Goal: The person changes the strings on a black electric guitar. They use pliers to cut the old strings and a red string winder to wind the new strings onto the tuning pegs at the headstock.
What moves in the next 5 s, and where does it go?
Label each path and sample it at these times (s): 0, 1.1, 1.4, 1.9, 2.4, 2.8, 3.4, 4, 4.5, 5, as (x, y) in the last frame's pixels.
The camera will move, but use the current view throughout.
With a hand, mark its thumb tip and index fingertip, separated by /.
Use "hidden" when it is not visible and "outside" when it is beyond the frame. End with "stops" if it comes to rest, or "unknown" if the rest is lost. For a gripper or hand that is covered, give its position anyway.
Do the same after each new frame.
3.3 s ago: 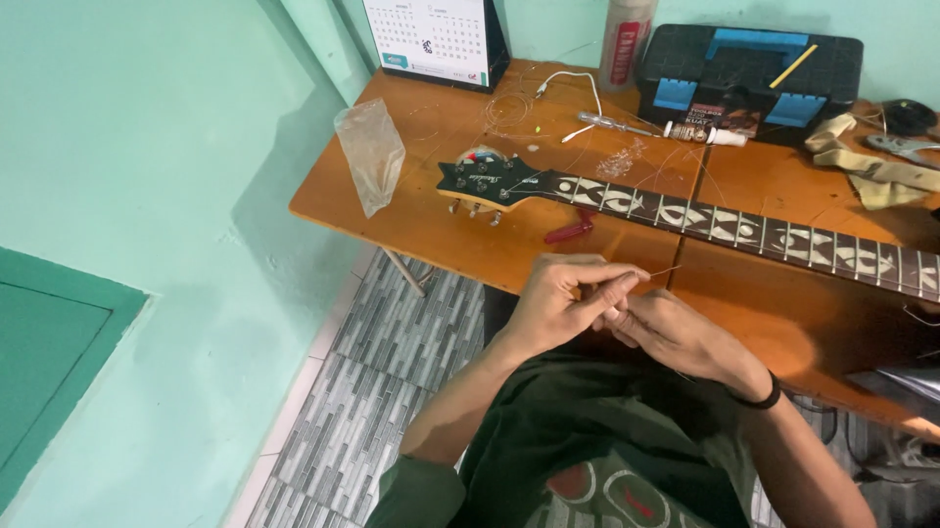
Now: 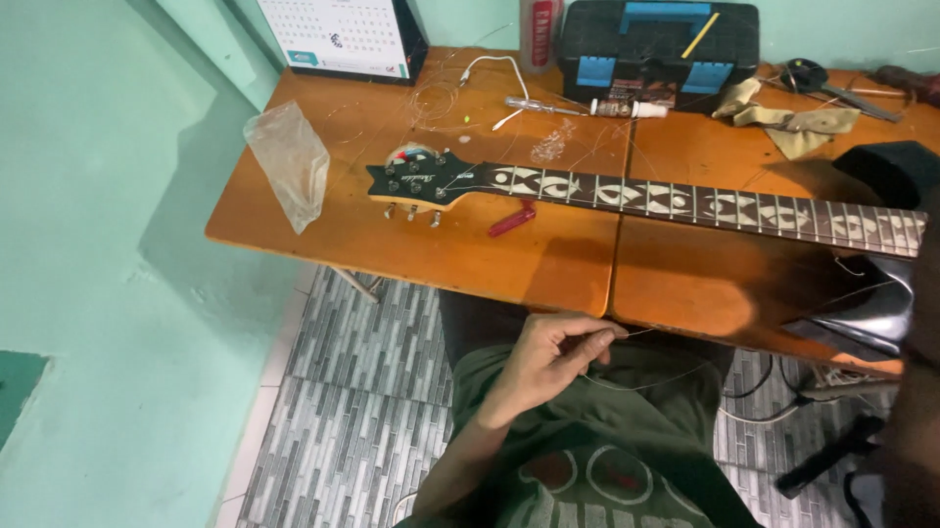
silver metal pliers: hidden (651, 353) (651, 355) (645, 359) (642, 359) (647, 363) (661, 365) (655, 361) (637, 368) (664, 367)
thin metal guitar string: (640, 333) (672, 344) (673, 344) (666, 338) (665, 339) (641, 349) (652, 362) (643, 355) (674, 341) (655, 364)
left hand: (610, 340)/(626, 334) (640, 355)/(640, 340) (638, 351)/(637, 341) (634, 348)/(633, 338) (628, 345)/(629, 339) (638, 354)/(639, 341) (646, 365)/(646, 356) (643, 362)/(642, 351) (625, 359)/(623, 361) (654, 367)/(652, 351)

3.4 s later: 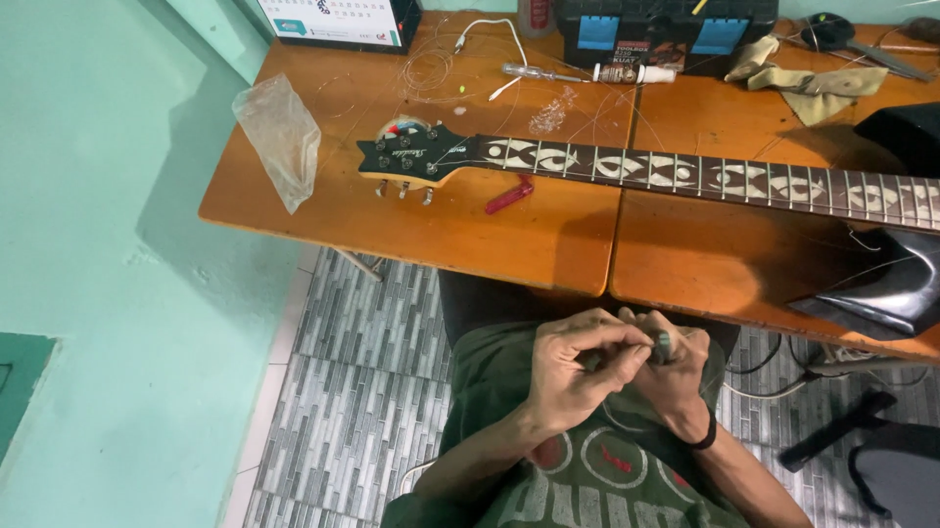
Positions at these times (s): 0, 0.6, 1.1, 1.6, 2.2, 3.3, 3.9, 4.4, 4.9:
silver metal pliers: (662, 346) (657, 342) (639, 349) (667, 348) (656, 357) (663, 345) (663, 341) (666, 341) (672, 339)
thin metal guitar string: (654, 342) (645, 335) (678, 320) (657, 344) (684, 320) (679, 356) (651, 342) (683, 348) (684, 360)
left hand: (647, 347)/(647, 337) (643, 343)/(643, 331) (625, 340)/(623, 342) (654, 349)/(652, 332) (641, 349)/(647, 343) (644, 346)/(647, 344) (647, 347)/(648, 338) stops
right hand: (621, 328)/(644, 352) (623, 344)/(637, 341) (611, 355)/(620, 355) (625, 337)/(638, 349) (607, 367)/(641, 382) (656, 285)/(668, 344) (623, 309)/(653, 335) (648, 300)/(669, 343) (685, 287)/(667, 336)

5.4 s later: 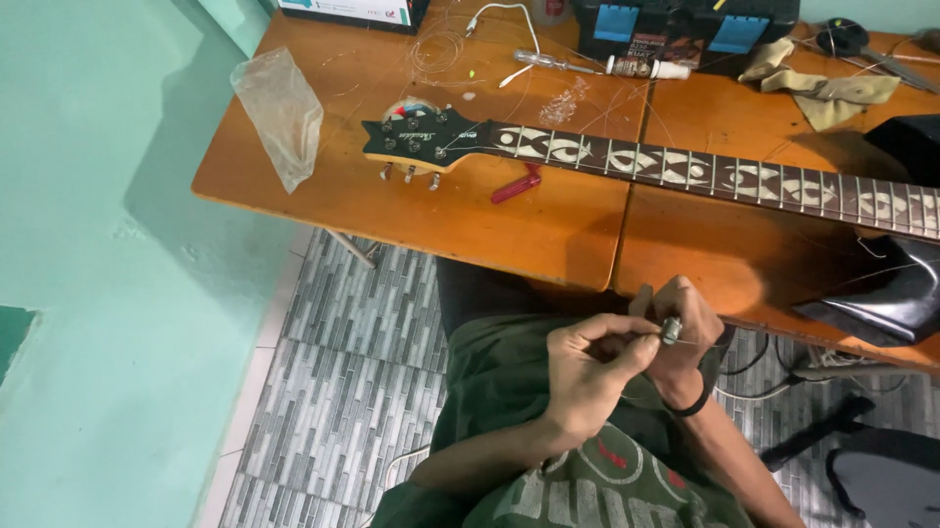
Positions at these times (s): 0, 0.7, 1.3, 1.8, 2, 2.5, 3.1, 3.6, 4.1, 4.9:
silver metal pliers: (671, 331) (679, 333) (679, 337) (685, 351) (666, 328) (728, 306) (737, 313) (748, 313) (744, 307) (722, 329)
thin metal guitar string: (686, 342) (698, 346) (695, 340) (682, 351) (659, 325) (646, 303) (662, 327) (667, 337) (645, 329) (655, 327)
left hand: (655, 340)/(657, 332) (665, 348)/(665, 340) (669, 345)/(665, 332) (671, 357)/(672, 340) (652, 334)/(651, 323) (629, 306)/(629, 303) (657, 326)/(641, 321) (666, 341)/(653, 341) (671, 346)/(651, 318) (659, 335)/(647, 333)
right hand: (652, 281)/(666, 321) (665, 269)/(679, 325) (674, 307)/(677, 345) (639, 314)/(664, 351) (627, 325)/(651, 333) (686, 292)/(678, 285) (655, 313)/(663, 320) (673, 320)/(675, 330) (672, 308)/(673, 317) (657, 321)/(660, 325)

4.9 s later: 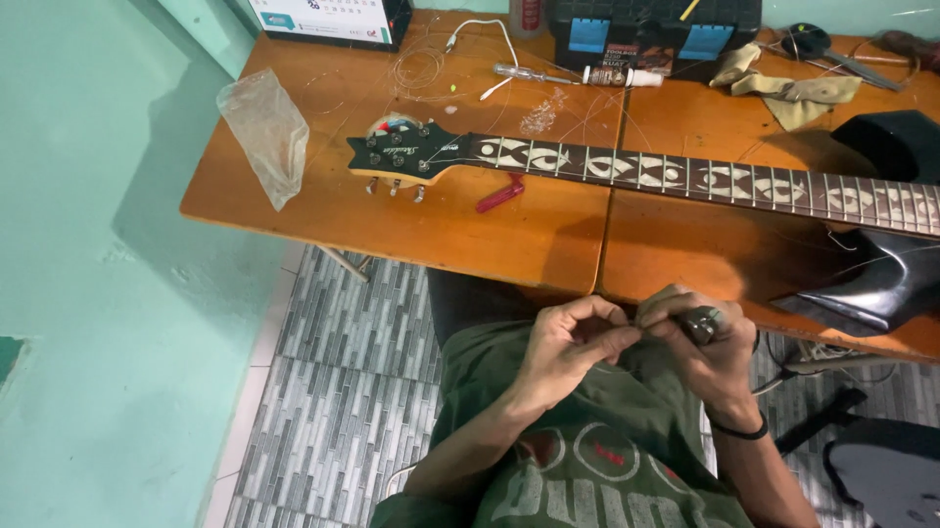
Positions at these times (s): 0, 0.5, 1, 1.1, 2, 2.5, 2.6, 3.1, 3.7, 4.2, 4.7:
silver metal pliers: (701, 324) (703, 329) (710, 337) (704, 332) (686, 318) (667, 323) (669, 328) (673, 319) (646, 317) (651, 323) (641, 314)
thin metal guitar string: (637, 326) (643, 329) (646, 342) (642, 337) (623, 319) (620, 311) (620, 312) (630, 306) (622, 303) (620, 301) (614, 300)
left hand: (642, 333)/(631, 332) (641, 329)/(622, 324) (642, 342)/(626, 341) (637, 337)/(621, 339) (626, 323)/(614, 321) (623, 313)/(612, 312) (622, 316)/(612, 316) (621, 312)/(619, 307) (620, 308)/(618, 305) (612, 307)/(621, 302) (608, 305)/(614, 302)
right hand: (639, 319)/(642, 323) (638, 319)/(644, 328) (639, 330)/(647, 341) (635, 327)/(643, 335) (626, 312)/(627, 317) (629, 318)/(628, 305) (633, 320)/(631, 307) (634, 311)/(644, 293) (636, 314)/(632, 294) (637, 320)/(626, 297) (632, 313)/(621, 288)

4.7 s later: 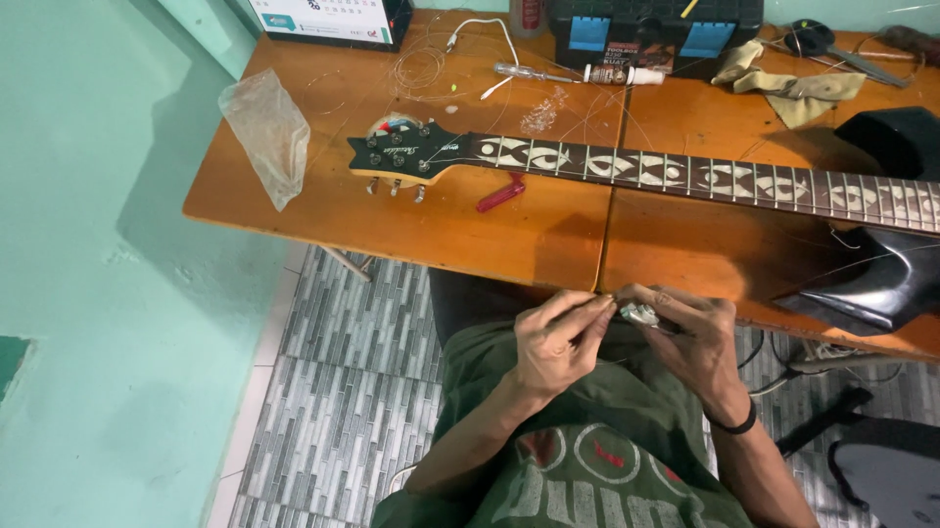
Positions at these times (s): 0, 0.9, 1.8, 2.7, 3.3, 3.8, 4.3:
silver metal pliers: (642, 314) (666, 269) (592, 237) (616, 248) stops
thin metal guitar string: (615, 299) (605, 278) (569, 263) (571, 277) (609, 248) (593, 237) (592, 239)
left hand: (609, 305)/(615, 302) (588, 291)/(592, 287) (572, 273)/(576, 262) (399, 263)/(371, 257) (348, 233)/(316, 217) (343, 226)/(310, 209) (345, 224)/(321, 215)
right hand: (633, 312)/(622, 287) (656, 286)/(661, 252) (591, 247)/(596, 224) (655, 350)/(672, 294) outside outside outside/(936, 28)

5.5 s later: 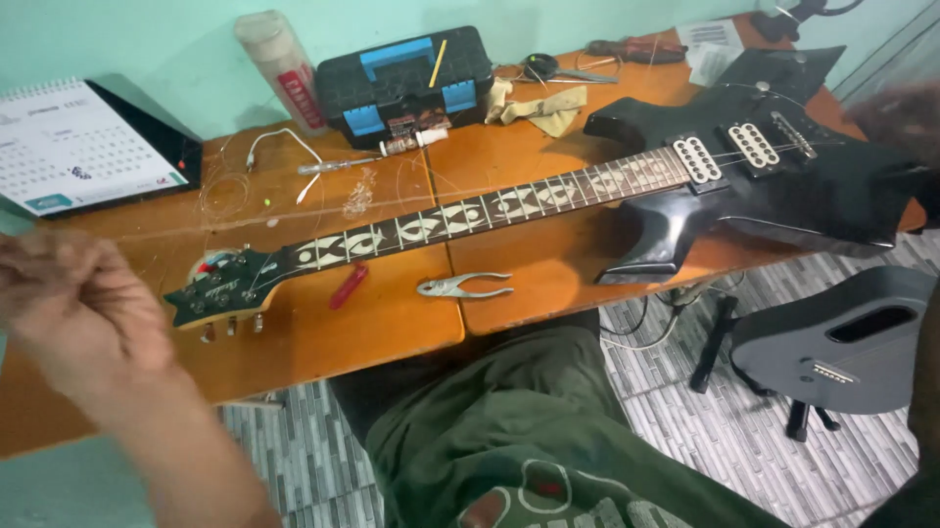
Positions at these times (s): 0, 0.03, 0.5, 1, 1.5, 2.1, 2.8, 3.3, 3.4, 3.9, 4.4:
thin metal guitar string: (426, 199) (428, 194) (475, 96) (465, 117) (357, 190) (248, 259) (236, 282) stops
left hand: (79, 257)/(4, 249) (60, 252)/(3, 246) unknown

